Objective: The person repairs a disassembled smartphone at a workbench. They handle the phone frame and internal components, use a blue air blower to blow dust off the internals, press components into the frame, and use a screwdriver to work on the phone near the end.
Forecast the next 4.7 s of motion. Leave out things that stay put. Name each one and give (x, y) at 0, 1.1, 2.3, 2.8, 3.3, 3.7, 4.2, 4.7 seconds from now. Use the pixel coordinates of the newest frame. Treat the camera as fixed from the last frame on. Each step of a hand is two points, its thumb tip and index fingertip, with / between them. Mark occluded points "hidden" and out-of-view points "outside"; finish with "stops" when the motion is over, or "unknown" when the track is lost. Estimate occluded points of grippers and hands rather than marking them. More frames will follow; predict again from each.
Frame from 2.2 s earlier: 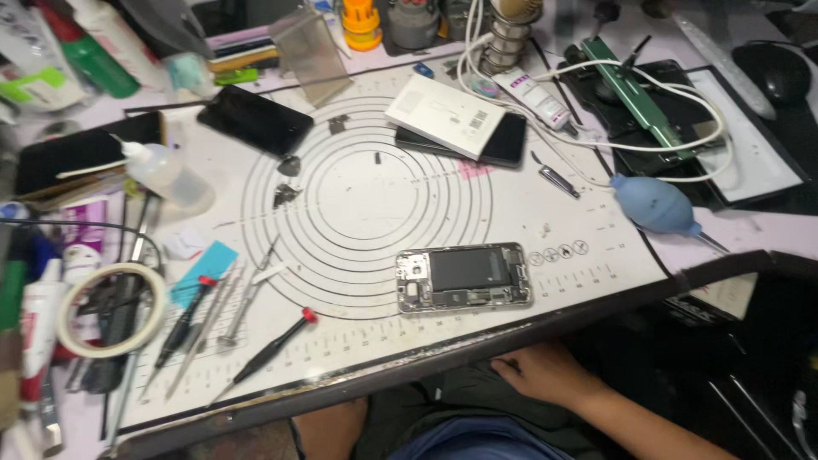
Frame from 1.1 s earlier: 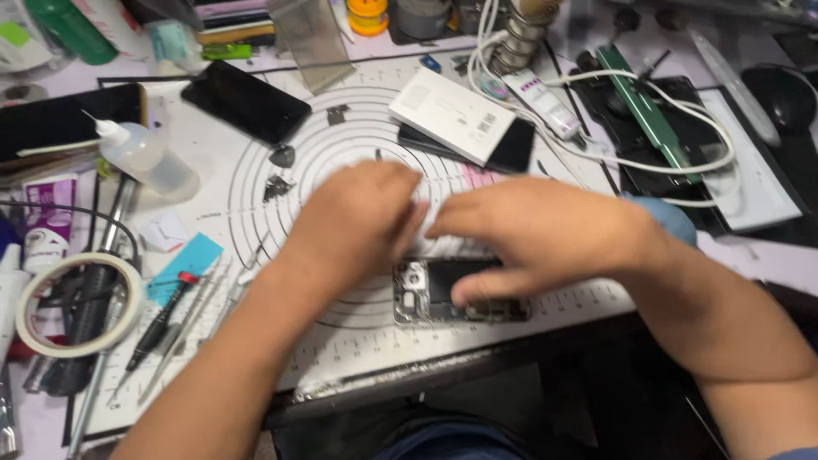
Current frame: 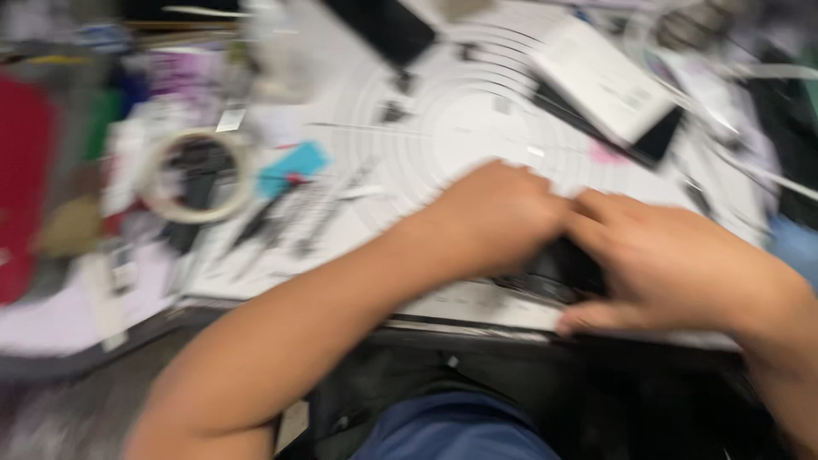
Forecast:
opened smartphone frame: (556, 271) (528, 237) (534, 243) stops
left hand: (527, 239)/(540, 224) (489, 211)/(523, 178) (435, 167)/(430, 161) unknown
right hand: (569, 327)/(571, 229) (548, 285)/(563, 226) (636, 214)/(634, 166) outside outside outside outside outside

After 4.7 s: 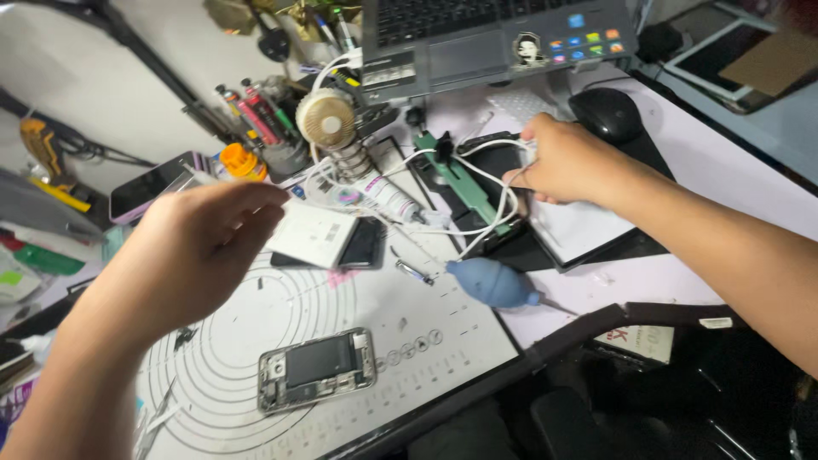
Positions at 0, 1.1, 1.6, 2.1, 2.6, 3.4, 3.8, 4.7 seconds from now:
clear bubble wrap pouch: (521, 109) (558, 114) (279, 228) (299, 288) (301, 292) (311, 298) (234, 255) (266, 259)
small black phone camera module: hidden hidden (345, 308) (333, 300) (321, 292) (351, 300) (362, 303) (282, 356)
left hand: (271, 227)/(275, 208) (320, 354)/(304, 310) (341, 343)/(318, 287) (261, 345)/(247, 260) (223, 286)/(240, 234) (247, 267)/(259, 230) (172, 226)/(183, 165) (277, 379)/(257, 355)
right hand: (510, 181)/(531, 137) (623, 136)/(630, 133) (367, 296)/(376, 264) (409, 217)/(350, 241) (379, 247)/(328, 281) (366, 260)/(317, 285) (395, 245)/(348, 280) (322, 295)/(277, 323)

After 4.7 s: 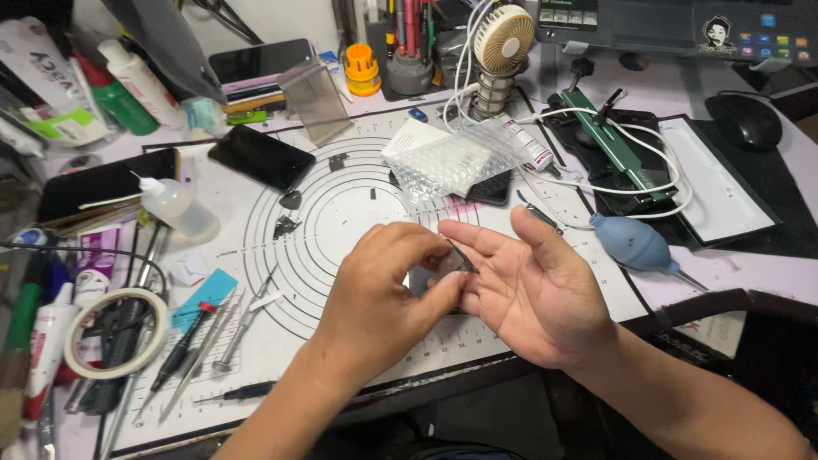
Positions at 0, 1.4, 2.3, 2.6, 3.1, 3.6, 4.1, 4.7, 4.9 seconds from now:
blue rubber air blower: (633, 244) (633, 244) (642, 191) (432, 223) (411, 223) (417, 238) (394, 258) (432, 273) (441, 254)
small black phone camera module: (458, 259) (323, 348) (354, 235) (364, 250) (362, 246) (361, 250) stops
left hand: (456, 279)/(447, 250) (324, 356)/(316, 321) (358, 247)/(342, 208) (368, 264)/(353, 228) (366, 259)/(351, 226) (355, 253)/(355, 228) stops

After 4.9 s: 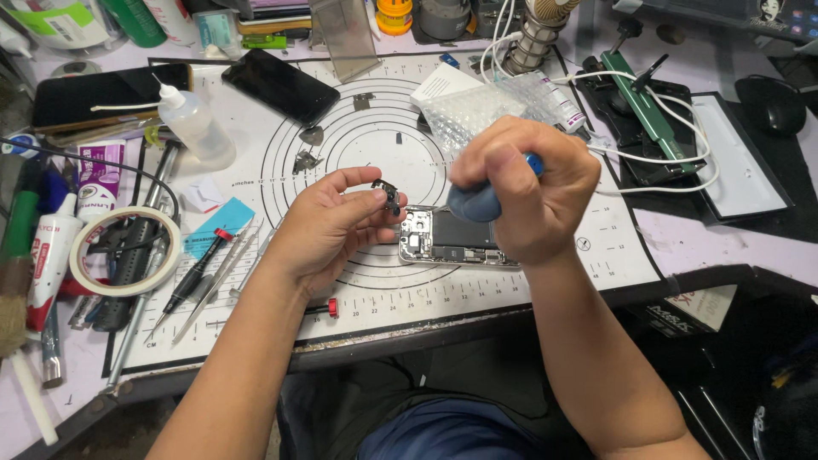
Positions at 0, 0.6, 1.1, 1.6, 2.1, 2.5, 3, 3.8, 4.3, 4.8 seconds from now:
blue rubber air blower: (482, 197) (611, 241) (576, 193) (481, 194) (461, 224) (553, 242) (523, 150) (530, 177) (533, 191) (533, 191)
small black phone camera module: (386, 195) (386, 204) (378, 200) (371, 193) (374, 195) (385, 199) (388, 204) (421, 223) hidden hidden
left hand: (380, 192)/(382, 174) (381, 201)/(381, 180) (373, 199)/(372, 177) (368, 193)/(364, 171) (372, 193)/(369, 172) (381, 197)/(380, 175) (384, 203)/(383, 176) (411, 239)/(440, 195) (419, 236)/(438, 205) (427, 229)/(439, 202)
right hand: (505, 153)/(489, 183) (669, 183)/(623, 223) (630, 147)/(593, 157) (536, 146)/(503, 169) (509, 155)/(492, 199) (605, 183)/(575, 220) (570, 130)/(535, 123) (470, 207)/(472, 187) (456, 231)/(455, 214) (454, 243)/(457, 223)

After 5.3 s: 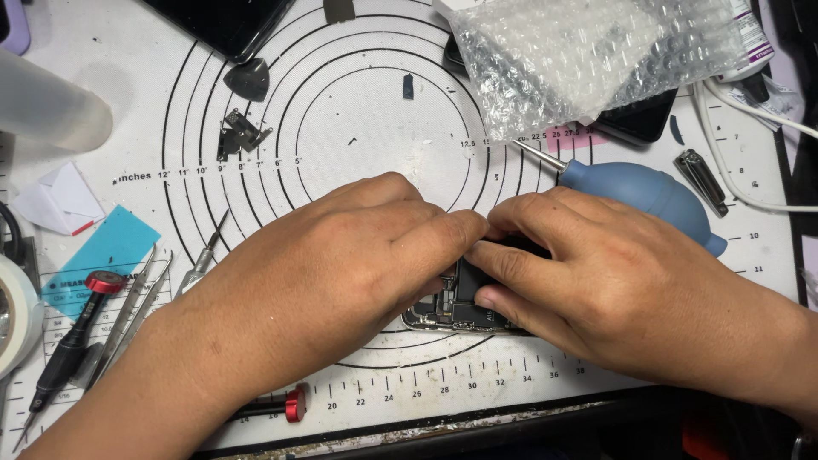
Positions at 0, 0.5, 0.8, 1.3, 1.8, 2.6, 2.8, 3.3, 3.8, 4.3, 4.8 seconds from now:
opened smartphone frame: (470, 291) (467, 287) (465, 283) (465, 285) (464, 285) (462, 284) (464, 282) (473, 278) (486, 275) (480, 269) (482, 247)
small black phone camera module: hidden hidden (440, 259) (440, 259) (443, 260) (439, 257) (439, 250) (440, 250) (440, 245) (450, 235) (489, 145)
left hand: (451, 277)/(471, 229) (428, 274)/(444, 247) (380, 263)/(415, 242) (379, 272)/(409, 250) (393, 266)/(416, 243) (390, 269)/(409, 253) (399, 276)/(406, 269) (400, 285)/(403, 289) (395, 265)/(414, 273) (403, 212)/(409, 149) (434, 205)/(461, 186)
right hand: (483, 305)/(480, 253) (481, 308)/(473, 254) (481, 308)/(464, 253) (489, 311)/(463, 250) (485, 311)/(461, 248) (478, 318)/(448, 258) (480, 321)/(449, 259) (480, 327)/(456, 257) (496, 345)/(479, 202) (492, 332)/(483, 185) (531, 191)/(487, 165)

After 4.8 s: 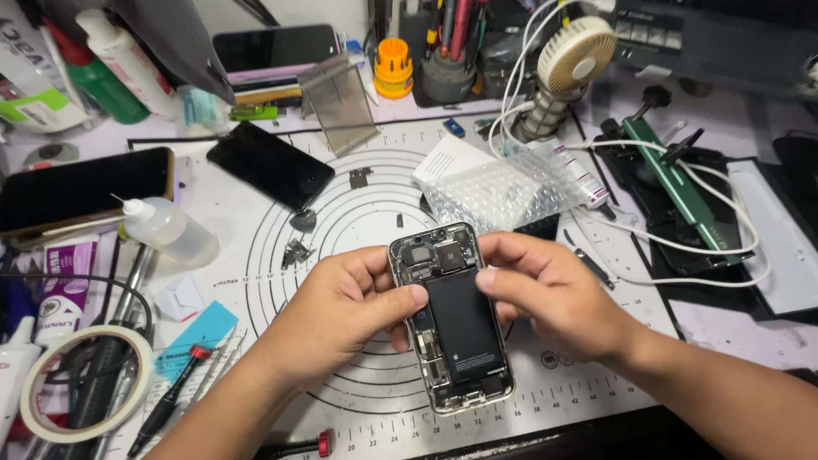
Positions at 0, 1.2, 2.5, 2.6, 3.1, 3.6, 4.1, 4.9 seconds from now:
opened smartphone frame: (451, 317) (444, 338) (466, 354) (467, 354) (473, 354) (473, 352) (467, 354) (464, 350)
small black phone camera module: (450, 257) (451, 289) (461, 315) stops
left hand: (420, 292)/(436, 282) (438, 316)/(432, 286) (459, 351)/(451, 327) (460, 351)/(451, 328) (462, 347)/(455, 324) (459, 351)/(450, 328) (456, 339)/(441, 321) (453, 343)/(444, 319)
right hand: (478, 282)/(452, 270) (486, 334)/(450, 296) (492, 336)/(461, 321) (492, 335)/(460, 323) (494, 335)/(464, 320) (490, 334)/(458, 315) (494, 336)/(455, 317) (499, 329)/(452, 320)

